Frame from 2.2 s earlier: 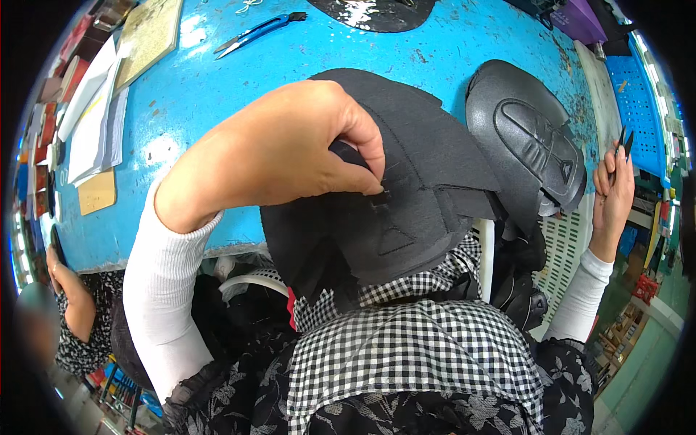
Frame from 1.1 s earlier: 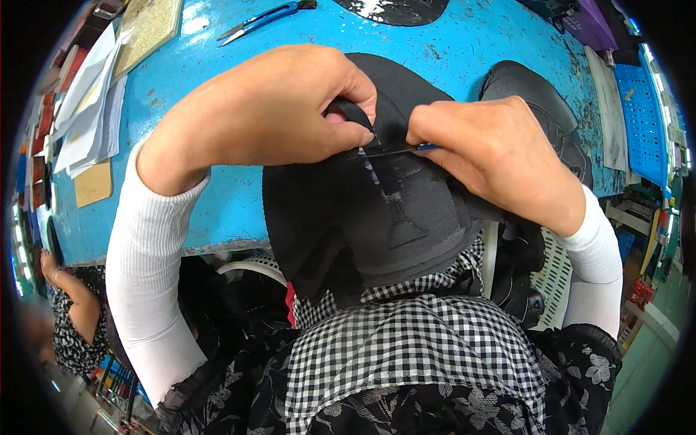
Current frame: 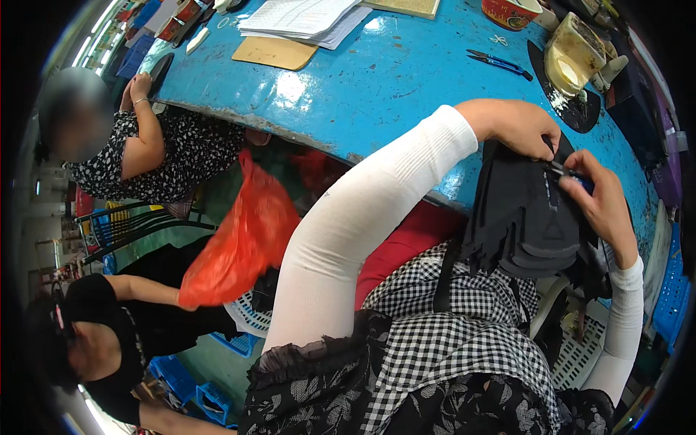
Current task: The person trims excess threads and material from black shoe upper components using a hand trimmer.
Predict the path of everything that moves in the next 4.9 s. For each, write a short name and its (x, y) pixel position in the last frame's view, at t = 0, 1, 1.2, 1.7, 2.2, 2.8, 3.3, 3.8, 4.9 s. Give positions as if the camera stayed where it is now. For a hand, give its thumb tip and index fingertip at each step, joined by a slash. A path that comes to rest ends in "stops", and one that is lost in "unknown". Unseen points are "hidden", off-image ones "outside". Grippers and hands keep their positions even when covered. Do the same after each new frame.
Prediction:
blue-handled thread snips: (572, 175) (562, 201) (570, 194) hidden hidden hidden hidden (650, 303) (559, 224)
black webbing strip: (549, 146) (536, 58) (538, 60) (574, 136) hidden hidden (651, 212) (535, 155) (537, 177)
black shoe upper: (538, 201) (534, 163) (540, 166) (676, 273) (629, 222) (629, 223) (644, 234) (600, 252) (600, 252)
left hand: (547, 162)/(545, 157) (531, 57)/(531, 57) (530, 60)/(528, 58) (570, 136)/(561, 131) (579, 270)/(586, 267) (577, 296)/(585, 292) (652, 222)/(645, 208) (532, 150)/(529, 141) (533, 182)/(537, 167)
right hand: (566, 180)/(576, 173) (552, 195)/(555, 203) (564, 191)/(561, 204) unknown

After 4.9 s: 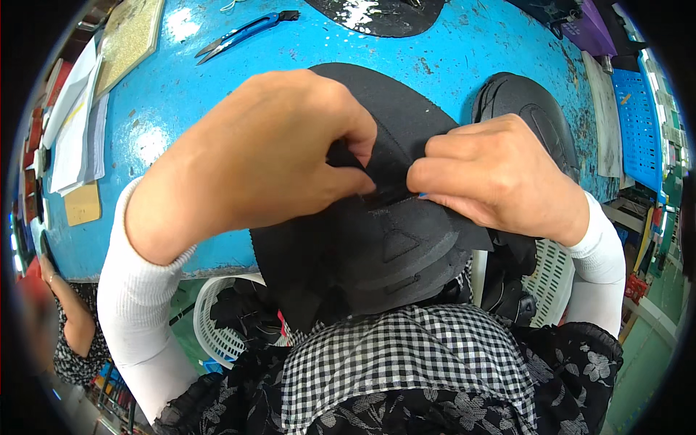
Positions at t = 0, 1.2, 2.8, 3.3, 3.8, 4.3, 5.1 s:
blue-handled thread snips: (420, 197) (354, 259) (404, 210) (396, 177) (338, 273) (370, 256) (423, 225)
black webbing strip: (350, 159) (309, 72) (343, 194) (330, 179) (238, 167) (347, 266) (388, 220)
black shoe upper: hidden hidden (370, 218) (370, 218) (370, 218) (561, 119) (532, 138)
left hand: (348, 170)/(342, 146) (286, 70)/(297, 81) (338, 204)/(330, 192) (327, 197)/(322, 194) (218, 164)/(235, 158) (327, 250)/(327, 250) (367, 216)/(365, 214)
right hand: (434, 197)/(441, 182) (389, 231)/(370, 196) (426, 201)/(426, 192) (387, 198)/(402, 163) (372, 252)/(375, 237) (616, 150)/(604, 129) (432, 222)/(431, 215)

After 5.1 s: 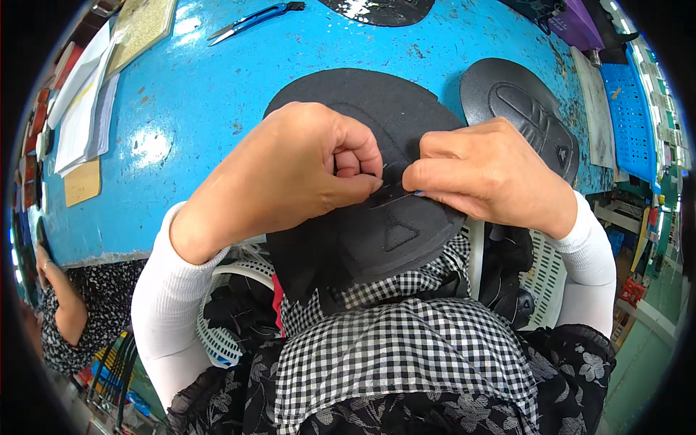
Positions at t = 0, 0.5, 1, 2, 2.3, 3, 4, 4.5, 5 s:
blue-handled thread snips: (415, 194) (416, 179) (378, 170) (419, 175) (395, 139) (377, 167) (398, 172) (408, 155) (408, 171)
left hand: (360, 184)/(358, 183) (335, 157)/(326, 159) (370, 274)/(391, 227) (366, 263)/(392, 208) (365, 263)/(392, 211) (363, 263)/(394, 212) (367, 256)/(395, 216) (367, 262)/(390, 204) (364, 267)/(398, 215)
right hand: (424, 192)/(423, 182) (423, 183)/(417, 168) (381, 181)/(381, 162) (421, 179)/(428, 158) (396, 153)/(403, 126) (387, 166)/(379, 149) (403, 190)/(400, 169) (390, 180)/(391, 152) (413, 172)/(417, 154)

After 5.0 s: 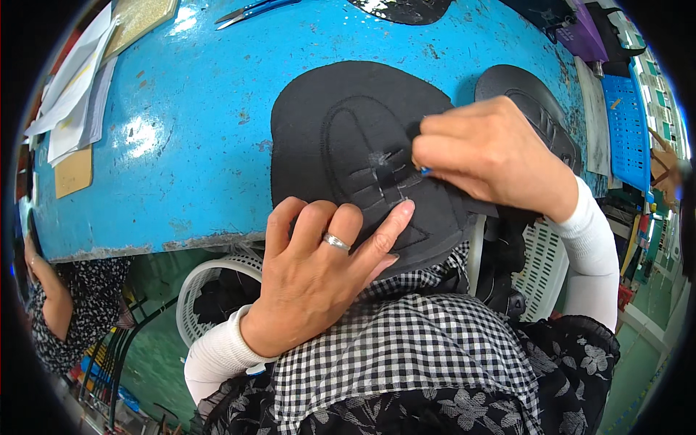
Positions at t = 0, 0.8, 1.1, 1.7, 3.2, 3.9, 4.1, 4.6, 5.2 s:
blue-handled thread snips: (422, 171) (425, 173) (389, 145) (408, 148) (443, 95) (534, 130) (584, 147) (504, 144) (332, 141)
black shoe upper: (372, 174) (372, 174) (372, 174) (372, 174) (372, 174) (461, 76) (527, 135) (525, 131) (547, 101)
left hand: (370, 265)/(410, 214) (370, 262)/(401, 205) (371, 262)/(401, 204) (345, 231)/(333, 203) (342, 227)/(358, 186) (258, 205)/(239, 164) (274, 208)/(252, 160) (335, 267)/(279, 180) (383, 248)/(342, 181)
right hand: (426, 172)/(432, 154) (406, 178)/(399, 163) (389, 155)/(388, 142) (415, 152)/(421, 134) (427, 125)/(413, 119) (509, 118)/(489, 116) (580, 136)/(563, 145) (499, 142)/(494, 109) (565, 94)/(554, 75)

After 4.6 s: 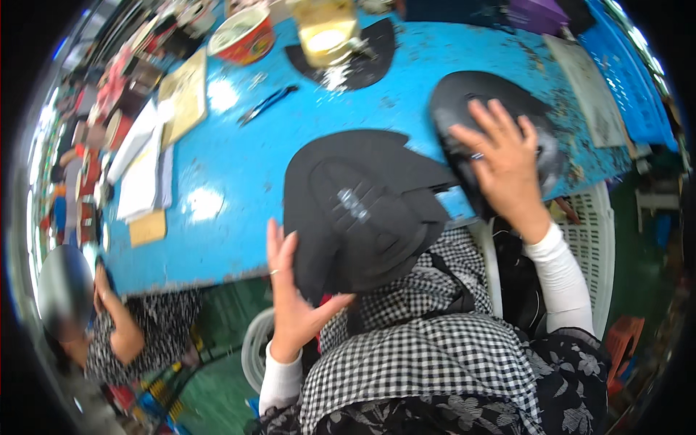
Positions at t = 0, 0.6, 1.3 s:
blue-handled thread snips: (478, 157) (324, 199) (189, 248)
black shoe upper: (495, 136) (516, 95) hidden
left hand: (346, 294)/(290, 232) (382, 275)/(328, 225) (325, 318)/(322, 313)
right hand: (477, 156)/(455, 129) (526, 78)/(510, 66) (197, 251)/(190, 248)

